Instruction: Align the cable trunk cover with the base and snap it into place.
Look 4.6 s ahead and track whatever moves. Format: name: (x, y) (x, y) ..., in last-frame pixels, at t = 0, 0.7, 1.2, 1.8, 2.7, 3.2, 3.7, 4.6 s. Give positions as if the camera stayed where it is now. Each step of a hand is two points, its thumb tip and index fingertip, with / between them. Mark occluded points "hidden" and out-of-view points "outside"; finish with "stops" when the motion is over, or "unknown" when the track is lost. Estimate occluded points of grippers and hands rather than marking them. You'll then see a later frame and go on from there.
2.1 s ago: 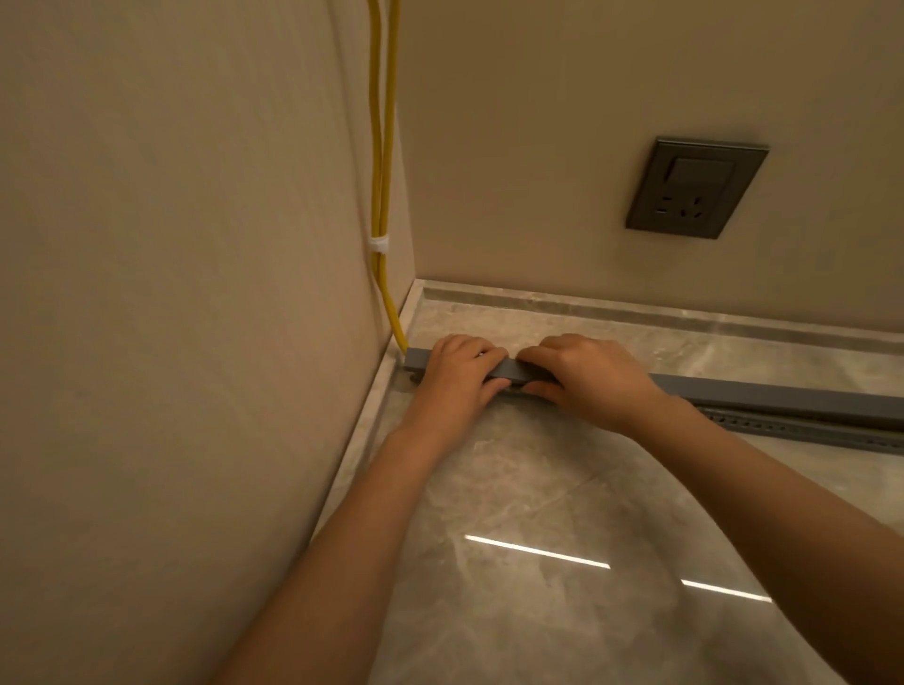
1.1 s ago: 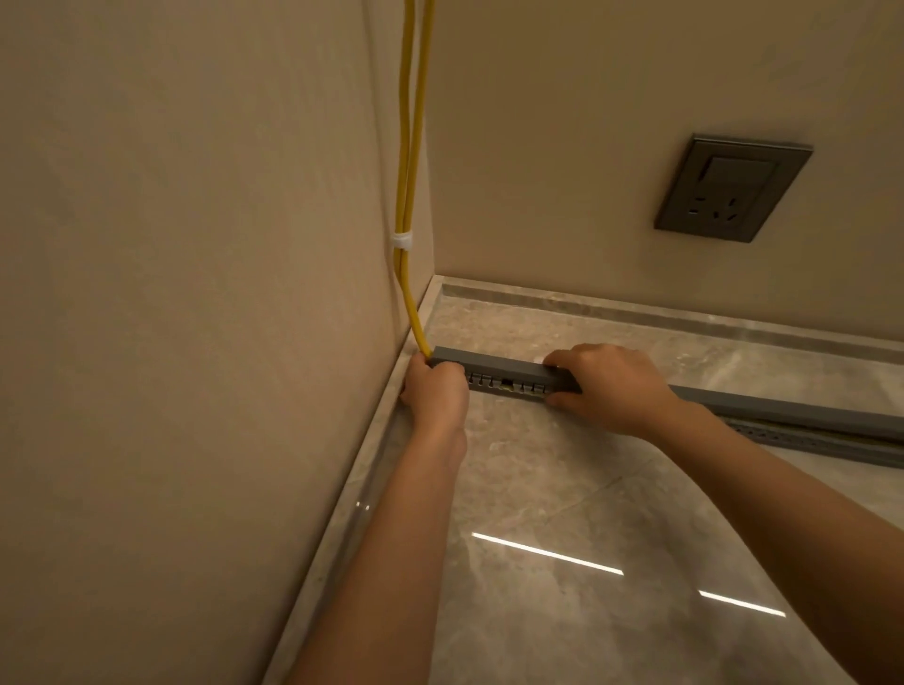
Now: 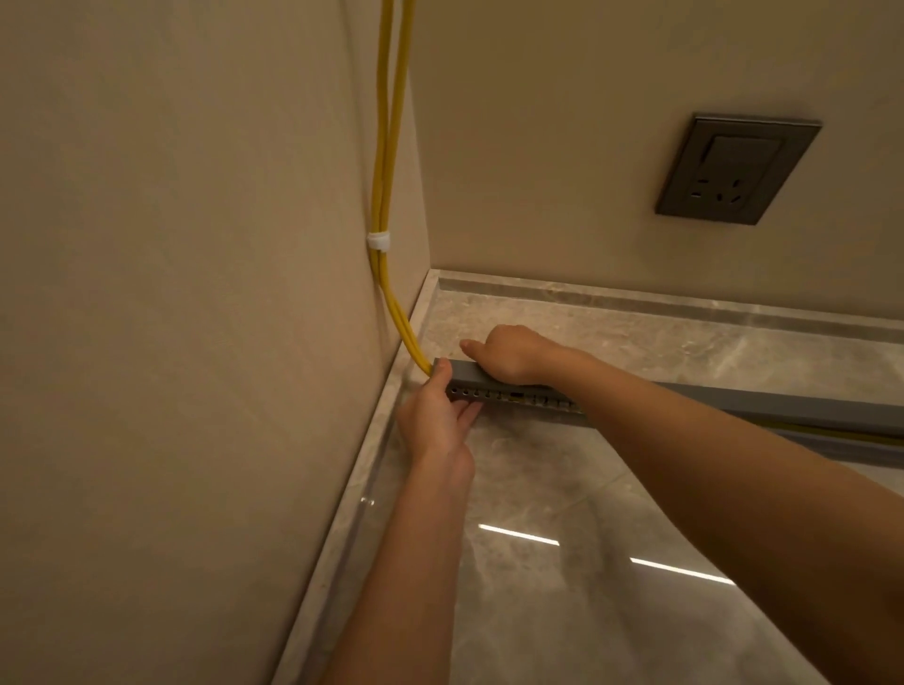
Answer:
long grey trunk cover: (699, 397) (679, 403) (669, 396) (684, 402) (684, 407) (741, 411) (750, 411) (670, 423)
grey slotted trunk base: (565, 404) (735, 433) (704, 424) (683, 424) (741, 440) (614, 420) (639, 425) (693, 439)
left hand: (450, 359)/(456, 365) (456, 361)/(459, 371) (450, 360)/(471, 364) (457, 372)/(471, 371) (455, 363)/(461, 374) (457, 371)/(454, 381) (536, 382)/(529, 387) (538, 394)/(543, 395)
right hand: (459, 338)/(493, 372) (481, 366)/(494, 378) (458, 347)/(478, 382) (470, 364)/(479, 378) (487, 370)/(498, 384) (482, 353)/(511, 388) (526, 357)/(555, 384) (560, 414)/(580, 435)

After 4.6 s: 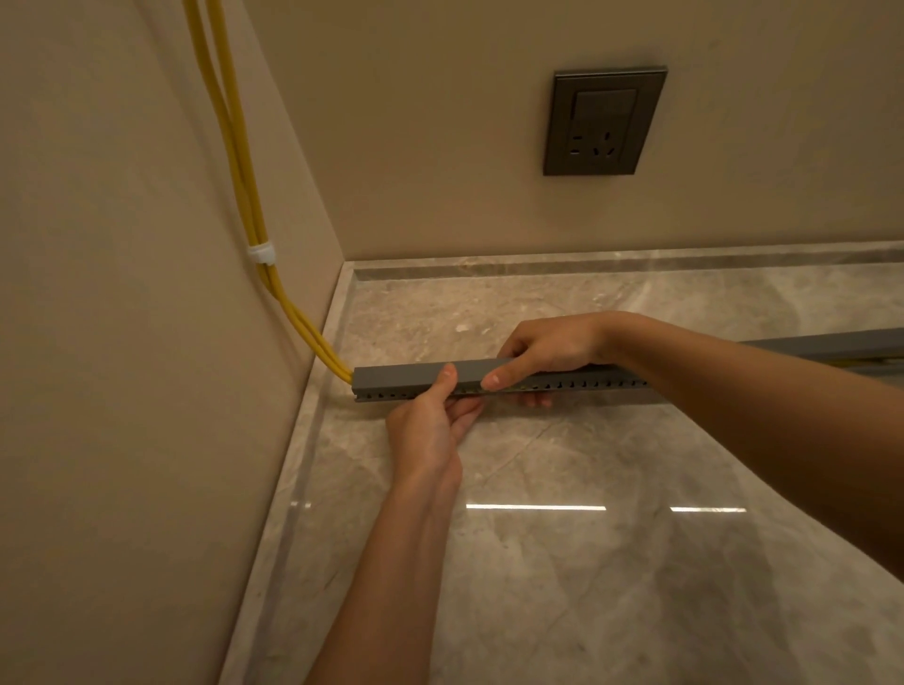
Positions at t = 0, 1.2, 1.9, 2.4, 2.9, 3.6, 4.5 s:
long grey trunk cover: (579, 373) (723, 350) (784, 351) (814, 361) (835, 369) outside (675, 377)
grey slotted trunk base: (600, 384) (609, 381) (580, 386) (609, 386) (638, 391) (703, 393) (692, 396)
left hand: (456, 367)/(462, 368) (450, 364)/(450, 364) (522, 355)/(510, 370) (514, 359)/(508, 374) (524, 361)/(513, 377) stops
right hand: (477, 383)/(504, 400) (486, 330)/(525, 360) (599, 375)/(618, 375) (623, 372)/(633, 362) (652, 379)/(645, 358) (723, 383)/(703, 357) (647, 345)/(697, 373)

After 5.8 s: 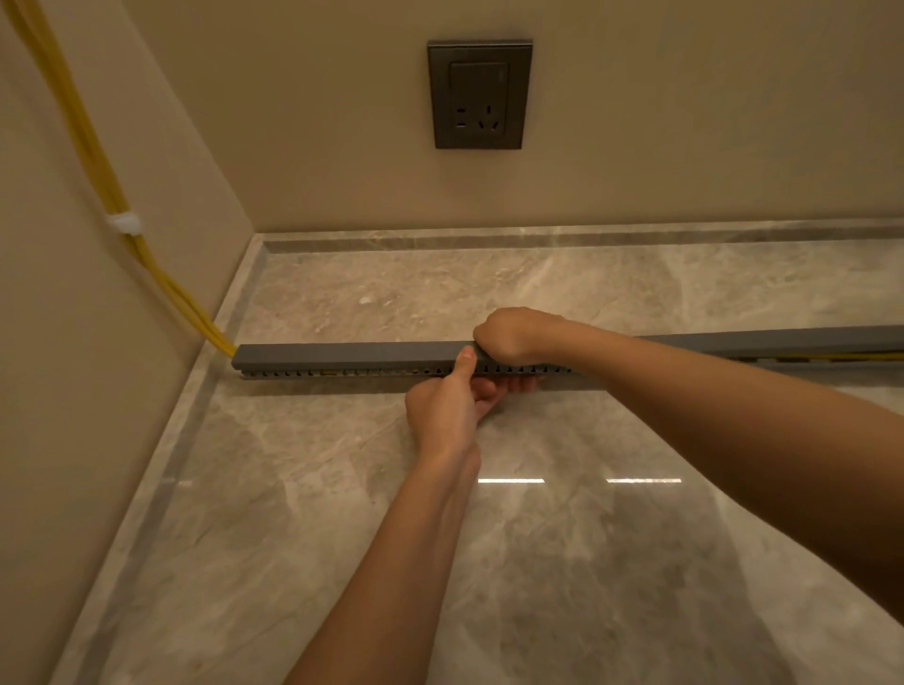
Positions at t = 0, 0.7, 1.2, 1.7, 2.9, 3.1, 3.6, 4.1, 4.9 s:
long grey trunk cover: (664, 342) (609, 346) (615, 346) (634, 348) (783, 338) (801, 342) (749, 338) (751, 342) (743, 344)
grey slotted trunk base: (558, 370) (666, 368) (672, 370) (690, 368) (568, 368) (637, 374) (585, 361) (586, 364) (593, 361)
left hand: (473, 351)/(487, 364) (468, 346)/(489, 387) (497, 289)/(476, 343) (485, 303)/(484, 287) (583, 372)/(568, 331) (563, 377)/(564, 340) (557, 370)/(560, 346) (573, 364)/(562, 343) (548, 379)/(558, 367)
right hand: (477, 339)/(495, 378) (489, 341)/(500, 353) (487, 335)/(501, 352) (495, 335)/(506, 342) (581, 360)/(581, 349) (582, 373)/(587, 366) (599, 362)/(601, 344) (600, 360)/(606, 342) (610, 358)/(609, 351)

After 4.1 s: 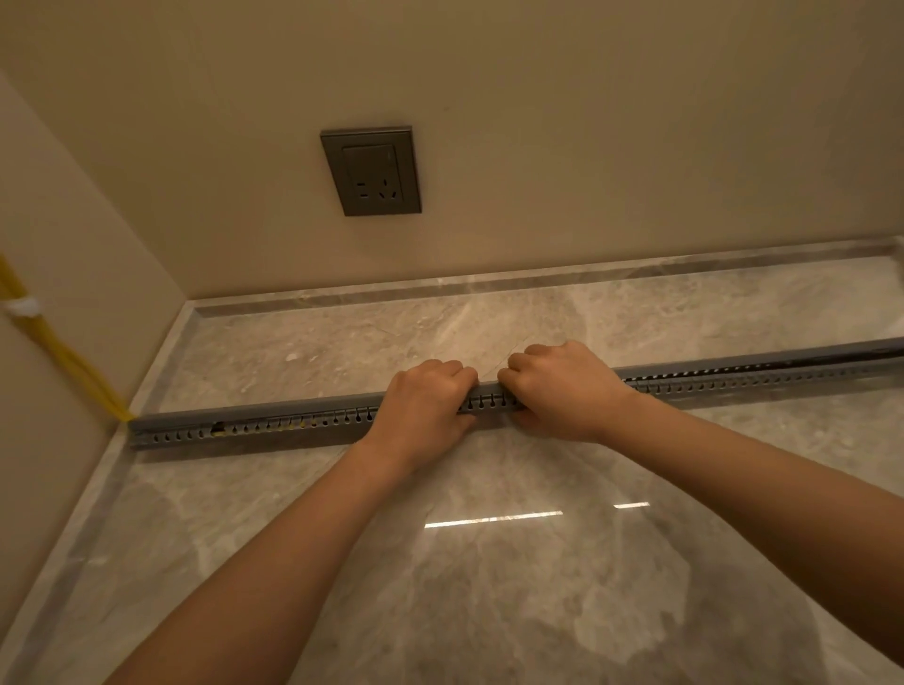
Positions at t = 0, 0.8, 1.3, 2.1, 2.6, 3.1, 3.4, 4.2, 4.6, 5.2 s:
long grey trunk cover: (629, 371) (622, 374) (542, 381) (573, 385) (603, 381) (639, 378) (673, 378) (666, 379) (677, 381) (681, 384)
grey slotted trunk base: (492, 403) (496, 400) (542, 397) (579, 398) (603, 397) (638, 395) (678, 393) (670, 395) (678, 396) (682, 397)
left hand: (479, 404)/(470, 385) (457, 420)/(463, 408) (449, 435)/(456, 415) (534, 401)/(537, 414) (516, 423)/(534, 412) (577, 412)/(594, 405) (642, 398)/(653, 400) (610, 429)/(643, 416) stops
right hand: (502, 398)/(510, 380) (511, 395)/(512, 389) (581, 396)/(570, 377) (587, 390)/(592, 380) (675, 387)/(665, 367) (679, 395)/(686, 385) (691, 392)/(706, 389) (686, 397)/(695, 392) (748, 393)/(738, 382) (766, 408)/(764, 394)

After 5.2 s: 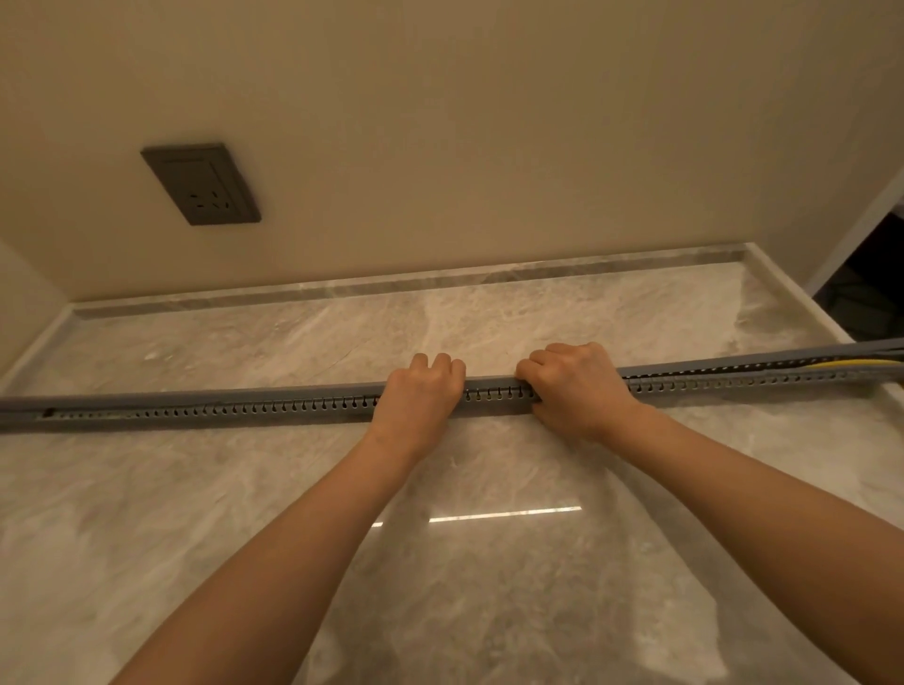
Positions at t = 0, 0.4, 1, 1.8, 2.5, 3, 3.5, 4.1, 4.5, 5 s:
long grey trunk cover: (477, 383) (433, 386) (530, 379) (557, 385) (477, 391) (481, 396) (481, 369) (476, 343) stops
grey slotted trunk base: (477, 395) (429, 401) (531, 394) (552, 402) (465, 410) (472, 415) (476, 386) (475, 358) stops
left hand: (410, 422)/(436, 407) (482, 421)/(497, 413) (480, 428)/(492, 411) (524, 402)/(527, 385) (588, 403)/(589, 377) (582, 406)/(583, 380) (577, 379)/(578, 359) (564, 350)/(564, 331) stops
right hand: (560, 407)/(549, 393) (552, 402)/(551, 392) (593, 398)/(568, 375) (592, 392)/(580, 374) (590, 403)/(578, 378) (597, 403)/(586, 389) (589, 369)/(598, 367) (582, 329)/(569, 329) (599, 355)/(573, 319) (667, 327)/(659, 332)

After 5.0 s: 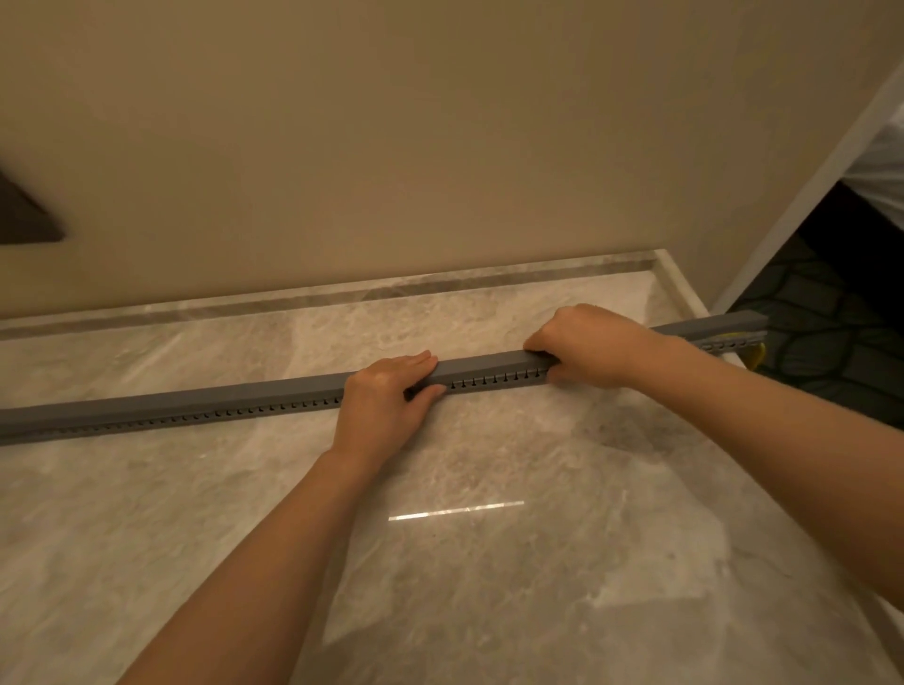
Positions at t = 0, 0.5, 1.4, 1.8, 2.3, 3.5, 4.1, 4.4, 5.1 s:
long grey trunk cover: (336, 384) (397, 377) (412, 374) (406, 373) (416, 374) (463, 365) (475, 368) (486, 367) (499, 364)
grey slotted trunk base: (332, 403) (395, 395) (413, 393) (408, 391) (419, 392) (461, 385) (476, 386) (487, 383) (499, 382)
left hand: (440, 390)/(432, 359) (511, 374)/(506, 350) (520, 360)/(518, 333) (500, 372)/(494, 362) (482, 380)/(478, 376) (588, 366)/(569, 353) (594, 358)/(574, 348) (605, 361)/(575, 349) (684, 348)/(644, 344)
right hand: (550, 360)/(544, 365) (547, 352)/(538, 358) (554, 373)/(556, 344) (570, 368)/(573, 368) (565, 369)/(566, 366) (612, 349)/(598, 341) (672, 356)/(659, 342) (694, 354)/(688, 336) (696, 346)/(689, 332)

